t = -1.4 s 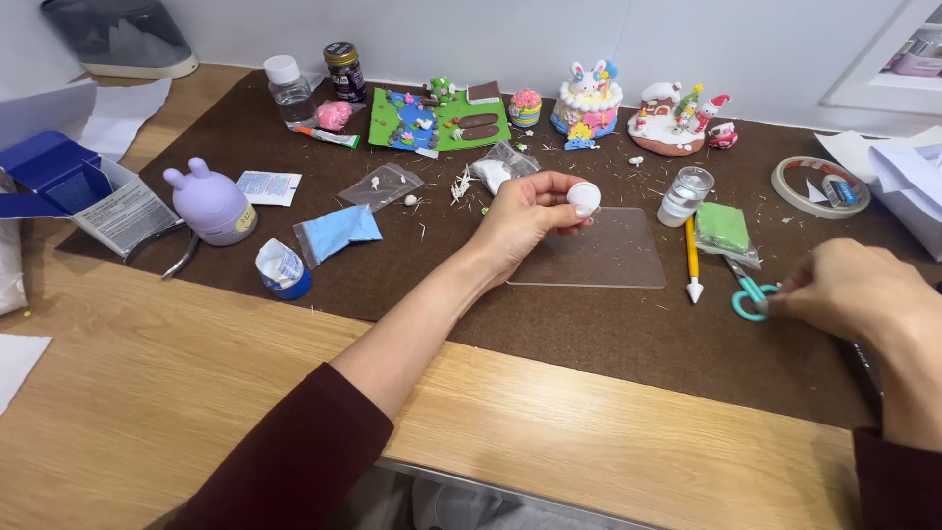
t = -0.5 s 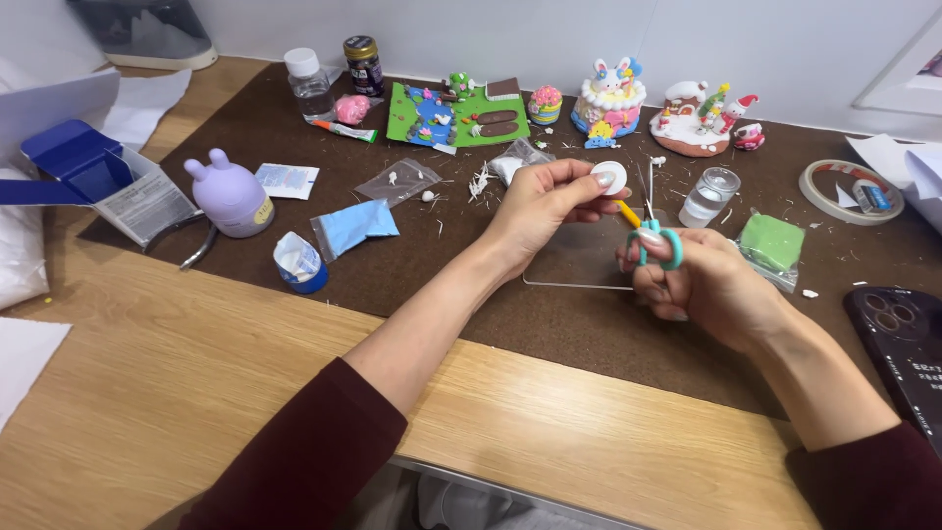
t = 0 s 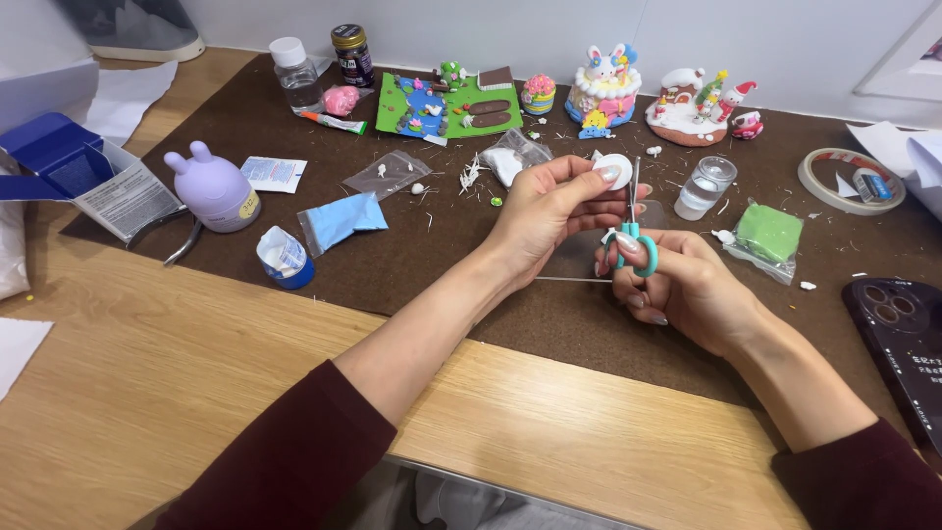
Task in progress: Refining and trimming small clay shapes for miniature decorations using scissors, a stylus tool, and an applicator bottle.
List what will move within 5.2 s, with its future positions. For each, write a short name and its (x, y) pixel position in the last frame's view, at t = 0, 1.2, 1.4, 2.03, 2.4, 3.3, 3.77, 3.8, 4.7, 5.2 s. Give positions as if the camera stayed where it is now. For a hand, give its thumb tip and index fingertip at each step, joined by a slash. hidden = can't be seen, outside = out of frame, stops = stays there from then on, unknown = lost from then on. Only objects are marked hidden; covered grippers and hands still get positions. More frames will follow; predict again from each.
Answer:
small teal-handled scissors: (630, 236) (644, 233) (646, 235) (646, 234) (646, 235) (648, 238) (653, 233) (653, 233) (658, 239) (657, 242)
white clay piece: (614, 171) (609, 177) (610, 179) (616, 188) (612, 185) (613, 189) (617, 179) (617, 179) (615, 191) (610, 187)
left hand: (619, 173)/(620, 178) (614, 178)/(617, 183) (610, 179)/(609, 187) (618, 185)/(608, 193) (615, 183)/(611, 191) (616, 185)/(618, 197) (619, 184)/(626, 193) (620, 187)/(627, 195) (616, 194)/(617, 201) (613, 188)/(612, 193)
right hand: (622, 237)/(605, 263) (634, 248)/(632, 271) (633, 255)/(629, 275) (637, 256)/(624, 269) (634, 255)/(629, 273) (639, 258)/(633, 276) (641, 253)/(630, 270) (641, 253)/(630, 270) (645, 257)/(663, 274) (645, 262)/(671, 283)

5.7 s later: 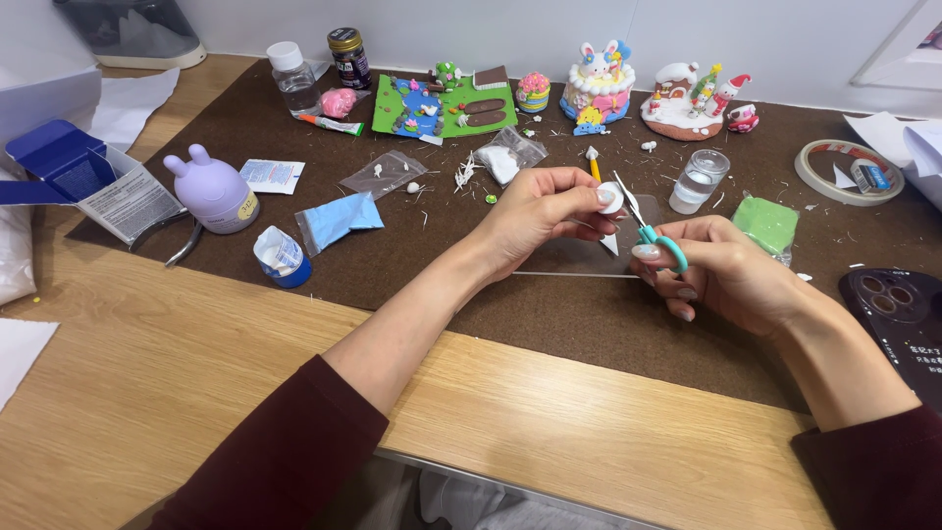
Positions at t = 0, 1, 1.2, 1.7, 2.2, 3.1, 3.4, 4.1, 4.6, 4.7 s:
left hand: (610, 198)/(610, 203) (605, 188)/(602, 192) (607, 190)/(607, 196) (605, 195)/(603, 198) (607, 194)/(608, 202) (605, 203)/(608, 193) (613, 220)/(619, 208) (605, 202)/(608, 191) stops
right hand: (641, 253)/(663, 271) (639, 257)/(663, 274) (640, 258)/(657, 274) (639, 262)/(664, 276) (639, 257)/(662, 274) (657, 267)/(692, 282) (652, 271)/(688, 283) (659, 266)/(698, 277) (658, 263)/(681, 282) (656, 265)/(681, 283)

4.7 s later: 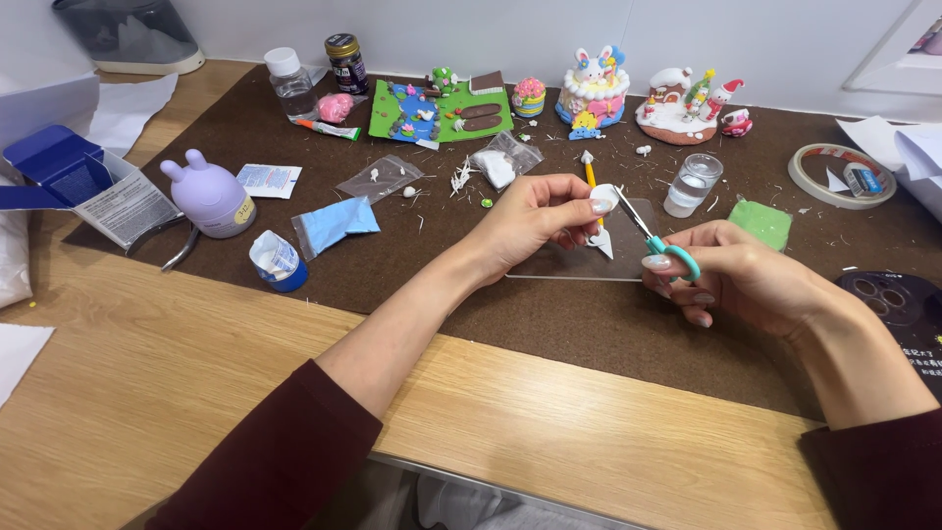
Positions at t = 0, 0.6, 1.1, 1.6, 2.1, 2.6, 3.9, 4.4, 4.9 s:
right hand: (651, 267)/(676, 285) (647, 268)/(682, 284) (644, 272)/(669, 290) (641, 270)/(667, 287) (645, 268)/(663, 288) (642, 273)/(664, 289) (636, 264)/(646, 288) (628, 271)/(645, 296) (629, 265)/(638, 285)

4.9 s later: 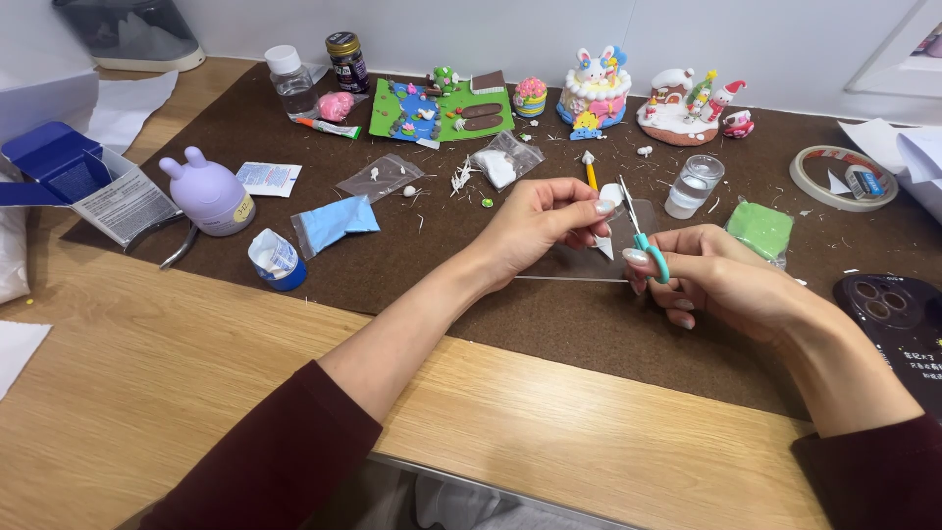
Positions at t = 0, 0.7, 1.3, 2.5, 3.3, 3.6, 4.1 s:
right hand: (629, 265)/(638, 286) (631, 264)/(648, 290) (630, 271)/(647, 291) (629, 262)/(652, 290) (627, 272)/(647, 298) (626, 267)/(644, 298) (636, 274)/(659, 297)

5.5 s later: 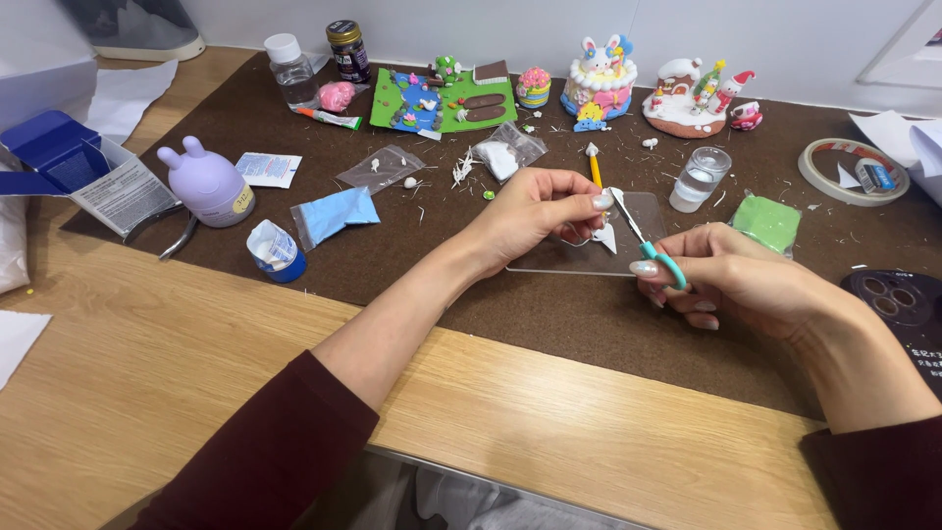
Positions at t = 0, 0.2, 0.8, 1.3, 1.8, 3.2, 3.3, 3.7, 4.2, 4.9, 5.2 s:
small teal-handled scissors: (651, 252) (679, 243) (772, 287) (757, 285) stops
white clay piece: (609, 199) (598, 173) (571, 220) (564, 222) (569, 203) (591, 196) (591, 199) (600, 206) (593, 199) hidden hidden
yellow stylus tool with white tips: (599, 188) (599, 188) (599, 188) (599, 188) (599, 188) (599, 188) (599, 188) (599, 188) (599, 188) (599, 188) (634, 165)
left hand: (607, 202)/(605, 212) (587, 174)/(585, 181) (549, 209)/(565, 212) (549, 225)/(546, 223) (565, 207)/(579, 180) (595, 172)/(615, 195) (588, 190)/(602, 202) (595, 194)/(601, 180) (596, 189)/(605, 205) (588, 169)/(590, 204) (593, 177)/(589, 202)
right hand: (637, 274)/(663, 295) (666, 265)/(669, 295) (797, 295)/(783, 296) (624, 253)/(616, 236) (610, 236)/(607, 234) (603, 196)/(592, 185) (601, 199)/(594, 181) (598, 213)/(596, 192) (600, 203)/(583, 175) (596, 216)/(597, 173) (626, 221)/(632, 212)

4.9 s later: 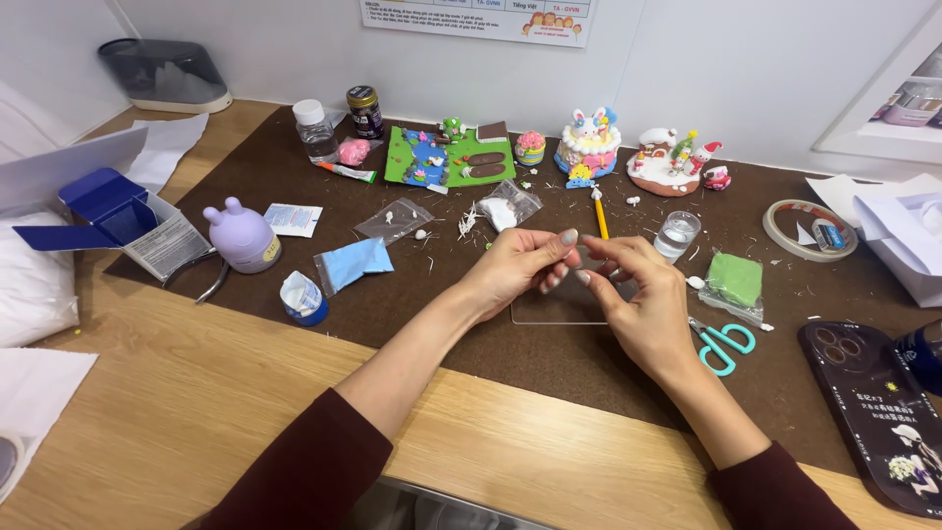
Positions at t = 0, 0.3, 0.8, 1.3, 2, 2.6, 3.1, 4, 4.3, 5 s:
left hand: (575, 233)/(578, 261) (580, 240)/(577, 259) (586, 255)/(580, 266) (593, 245)/(582, 270) (591, 275)/(590, 284) (590, 261)/(595, 280) (560, 238)/(562, 261) (550, 251)/(552, 243) stops
right hand: (583, 273)/(583, 237) (610, 275)/(616, 265) (581, 282)/(576, 256) (584, 266)/(586, 265) (589, 280)/(592, 260) (591, 284)/(598, 280) (601, 273)/(590, 265) (576, 314)/(592, 279) (576, 308)/(581, 279) (556, 320)/(572, 295)

